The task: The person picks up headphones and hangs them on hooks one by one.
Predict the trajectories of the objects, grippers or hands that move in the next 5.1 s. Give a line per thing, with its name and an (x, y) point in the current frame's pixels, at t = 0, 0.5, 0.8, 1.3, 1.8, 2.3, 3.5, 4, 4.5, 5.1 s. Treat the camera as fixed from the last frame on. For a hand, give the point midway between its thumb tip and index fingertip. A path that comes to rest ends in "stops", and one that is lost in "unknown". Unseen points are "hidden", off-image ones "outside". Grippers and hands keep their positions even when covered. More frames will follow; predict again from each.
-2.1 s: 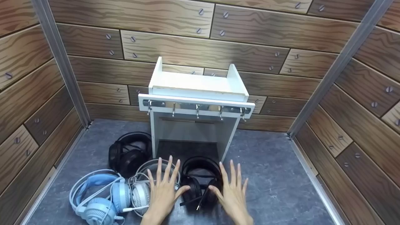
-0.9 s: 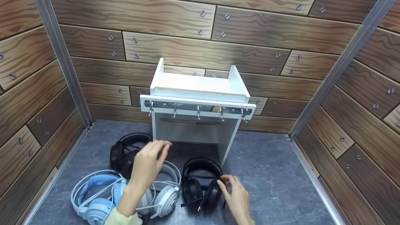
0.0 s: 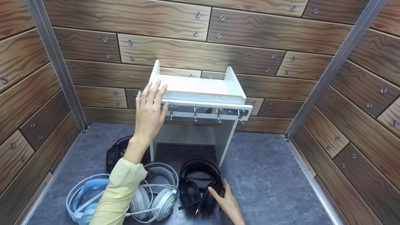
black headphones: (200, 186) (200, 186) (200, 186) (201, 186) (202, 188) (208, 185) (224, 181) (228, 179) (231, 176) (235, 174)
right hand: (223, 184) (219, 187) (217, 190) (220, 191) (222, 195) (228, 194) (244, 192) (248, 191) (251, 189) (255, 188)

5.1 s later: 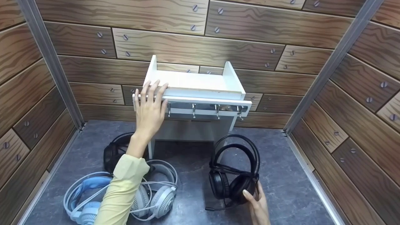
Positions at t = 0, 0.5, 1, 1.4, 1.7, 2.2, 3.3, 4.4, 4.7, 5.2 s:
black headphones: (234, 170) (236, 169) (239, 166) (241, 165) (243, 162) (242, 157) (237, 152) (237, 144) (237, 142) (235, 140)
right hand: (255, 184) (257, 183) (260, 182) (262, 180) (264, 178) (263, 172) (254, 166) (254, 157) (253, 153) (253, 151)

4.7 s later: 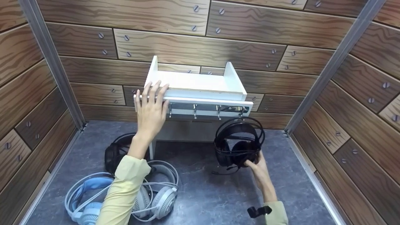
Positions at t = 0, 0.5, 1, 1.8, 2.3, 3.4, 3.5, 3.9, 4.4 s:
right hand: (254, 153) (254, 152) (256, 153) (255, 155) (257, 155) (238, 162) (233, 163) (213, 166) (194, 171)

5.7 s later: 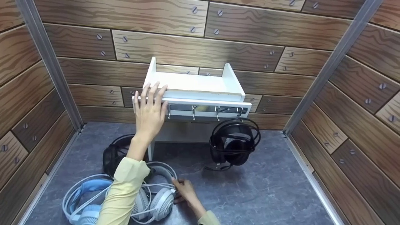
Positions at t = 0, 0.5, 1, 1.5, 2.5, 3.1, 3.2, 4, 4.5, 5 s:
white headphones: (154, 191) (156, 190) (161, 187) (163, 187) (175, 184) (183, 180) (184, 179) (196, 173) (205, 167) (212, 159)
right hand: (179, 182) (183, 178) (189, 172) (191, 171) (205, 168) (215, 165) (216, 165) (228, 162) (240, 159) (247, 153)

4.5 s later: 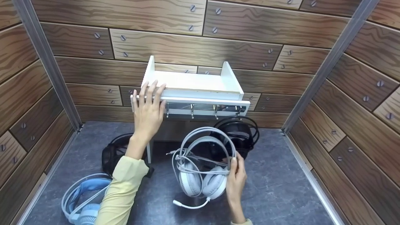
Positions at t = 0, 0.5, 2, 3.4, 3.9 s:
white headphones: (204, 165) (210, 158) (210, 147) stops
right hand: (239, 157) (245, 151) (242, 147) (251, 135) (241, 105)

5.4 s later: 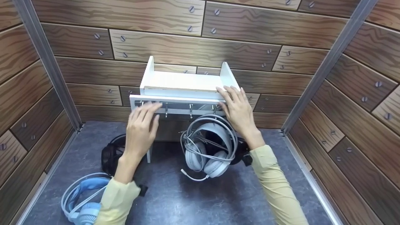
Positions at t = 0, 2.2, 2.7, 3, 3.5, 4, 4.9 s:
light blue headphones: (84, 198) hidden hidden hidden (93, 200) (100, 196) (116, 194)

